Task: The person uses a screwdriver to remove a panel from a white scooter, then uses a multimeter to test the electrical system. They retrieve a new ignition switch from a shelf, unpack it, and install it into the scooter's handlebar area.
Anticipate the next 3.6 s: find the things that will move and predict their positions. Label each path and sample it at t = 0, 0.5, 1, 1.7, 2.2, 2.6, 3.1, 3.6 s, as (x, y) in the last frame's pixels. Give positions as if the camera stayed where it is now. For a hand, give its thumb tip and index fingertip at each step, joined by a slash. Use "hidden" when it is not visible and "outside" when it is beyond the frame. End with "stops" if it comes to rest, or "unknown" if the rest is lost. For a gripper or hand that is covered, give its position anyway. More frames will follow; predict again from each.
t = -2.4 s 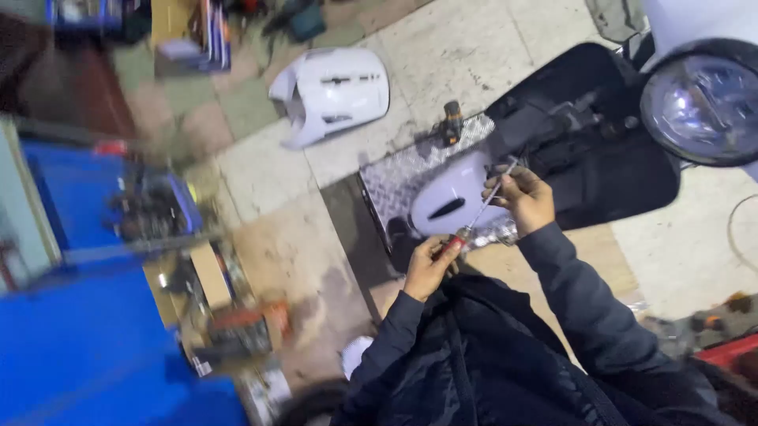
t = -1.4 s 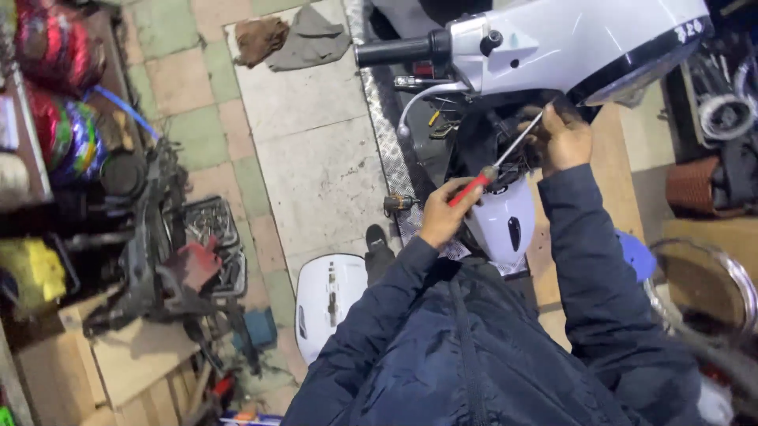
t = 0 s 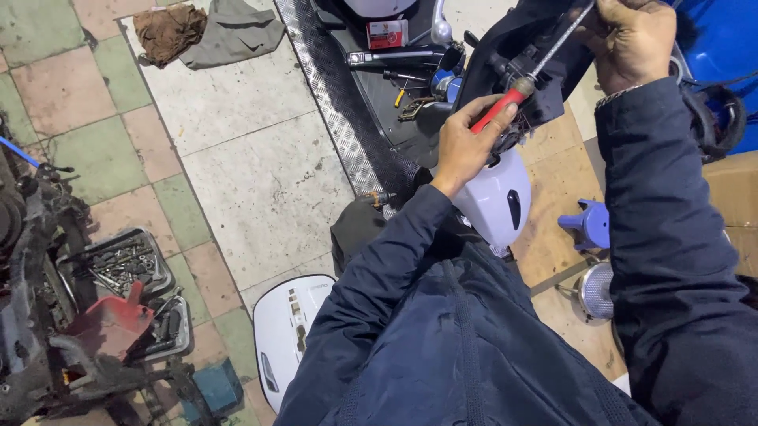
red-handled screwdriver: (522, 88) (520, 92) (507, 88) (481, 103) (476, 102) stops
left hand: (511, 109)/(506, 101) (508, 111)/(503, 102) (501, 84)/(495, 95) (441, 113)/(451, 120) (437, 96)/(454, 122) (433, 122)/(430, 128) (440, 122)/(431, 123) (451, 107)/(444, 122)
right hand: outside outside (586, 6)/(588, 12) (543, 29)/(543, 40) (525, 46)/(525, 56) (524, 32)/(526, 52) (521, 40)/(525, 61) (553, 30)/(556, 35)

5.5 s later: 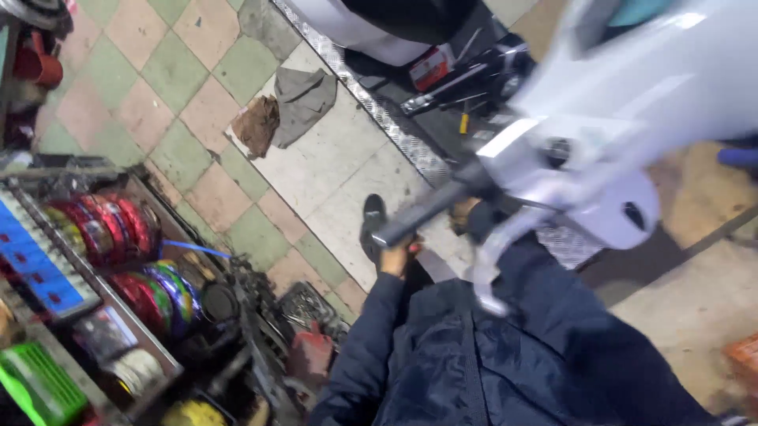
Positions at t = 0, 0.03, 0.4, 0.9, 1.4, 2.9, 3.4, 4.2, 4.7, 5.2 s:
red-handled screwdriver: (416, 245) (414, 212) (413, 178) (464, 126) (464, 126) (464, 126) (464, 126) hidden hidden hidden
left hand: (414, 228)/(413, 228) (413, 222)/(411, 222) (410, 189)/(406, 189) (442, 177)/(434, 175) (584, 236)/(578, 234) outside outside outside outside outside
right hand: (473, 172)/(470, 173) (477, 171)/(474, 171) (473, 161)/(468, 168) (477, 209)/(468, 214) (670, 264)/(661, 256) outside outside outside outside outside

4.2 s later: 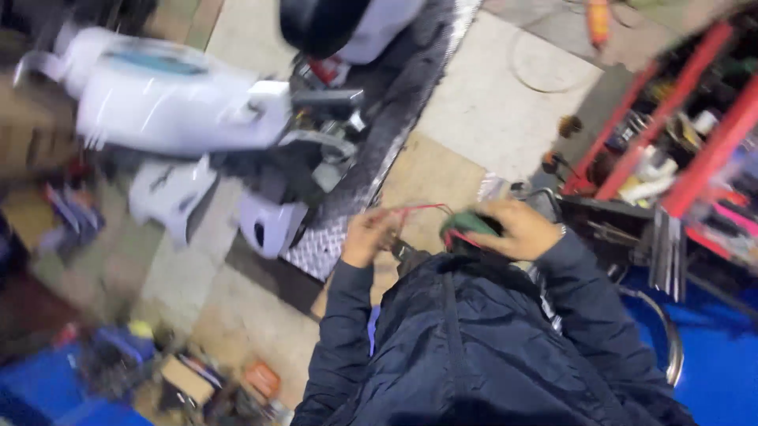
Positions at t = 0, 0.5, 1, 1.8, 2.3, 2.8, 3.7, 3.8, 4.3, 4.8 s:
green digital multimeter with test leads: (471, 231) (407, 236) (388, 237) (235, 283) (290, 188) (280, 185) (289, 185) (289, 185) (268, 188) (268, 188)
left hand: (396, 219)/(395, 220) (244, 340)/(241, 345) (184, 407)/(175, 418) (188, 261)/(195, 247) (278, 206)/(280, 200) (267, 195)/(265, 189) (287, 201)/(287, 190) (288, 198)/(289, 190) (228, 204)/(230, 198) (264, 249)/(267, 244)
right hand: (469, 234)/(472, 210) (414, 243)/(405, 216) (393, 242)/(383, 227) (225, 300)/(244, 259) (294, 210)/(314, 204) (283, 207)/(296, 204) (295, 200)/(303, 197) (295, 200)/(303, 197) (298, 222)/(303, 223) (277, 254)/(288, 250)

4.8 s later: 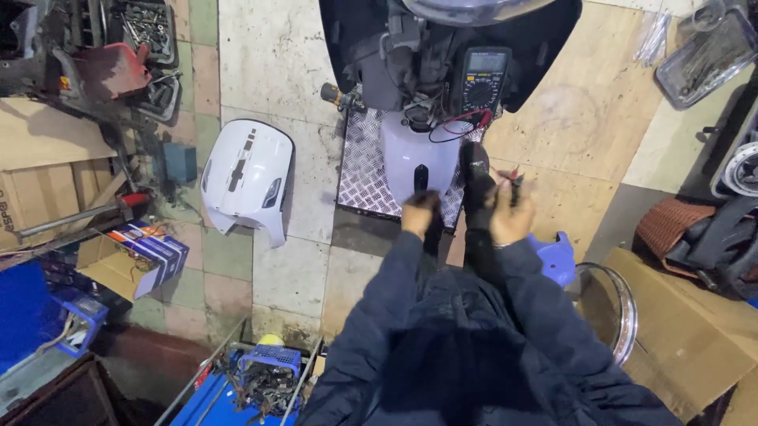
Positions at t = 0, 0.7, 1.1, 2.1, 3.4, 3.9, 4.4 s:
left hand: (437, 193)/(435, 188) (442, 122)/(446, 120) (436, 129)/(439, 132) (430, 114)/(427, 123) (432, 129)/(429, 135) (442, 128)/(437, 132) (445, 125)/(442, 128)
right hand: (500, 182)/(504, 174) (493, 181)/(493, 180) (462, 162)/(463, 168) (434, 143)/(433, 150) (434, 152)/(436, 155) (454, 167)/(459, 168) (452, 159)/(459, 166)

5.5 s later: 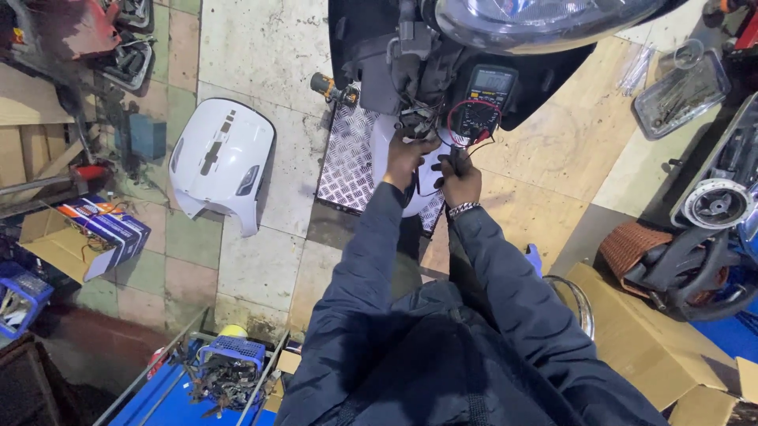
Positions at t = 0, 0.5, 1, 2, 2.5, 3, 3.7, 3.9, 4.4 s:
left hand: (441, 139)/(419, 129) (428, 133)/(420, 133) (420, 130)/(420, 139) (431, 138)/(425, 134) (436, 133)/(427, 131) (402, 123)/(399, 118) (426, 128)/(418, 126) stops
right hand: (442, 159)/(440, 155) (459, 162)/(461, 156) (430, 155)/(431, 158) (427, 155)/(430, 159) outside outside outside outside outside

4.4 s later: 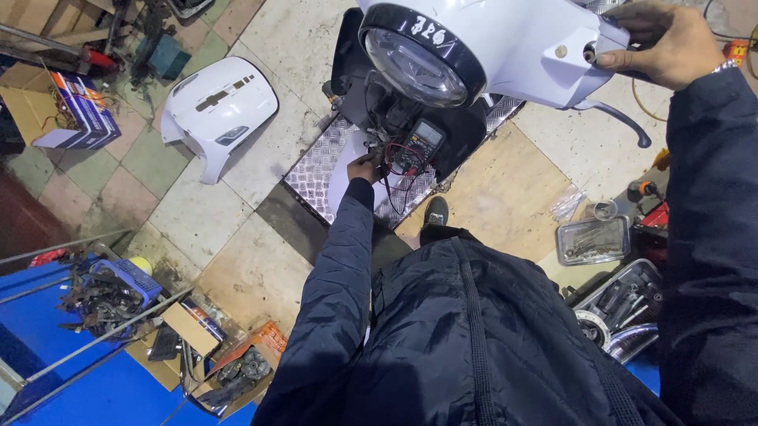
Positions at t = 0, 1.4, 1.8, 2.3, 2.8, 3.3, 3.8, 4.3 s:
green digital multimeter with test leads: (422, 146) (422, 146) (422, 146) (422, 146) (422, 146) (422, 146) (422, 146) (416, 163)
left hand: (383, 157)/(378, 153) (383, 156)/(378, 154) (382, 155)/(378, 154) (383, 156)/(378, 154) (383, 159)/(377, 157) (380, 170)/(377, 171) (395, 167)/(389, 149) (399, 159)/(397, 161)
right hand: (600, 66)/(604, 20) (602, 65)/(611, 11) (602, 62)/(610, 13) (601, 63)/(609, 17) (617, 55)/outside (380, 196)/(384, 204) (413, 205)/(417, 215) (424, 176)/(431, 181)

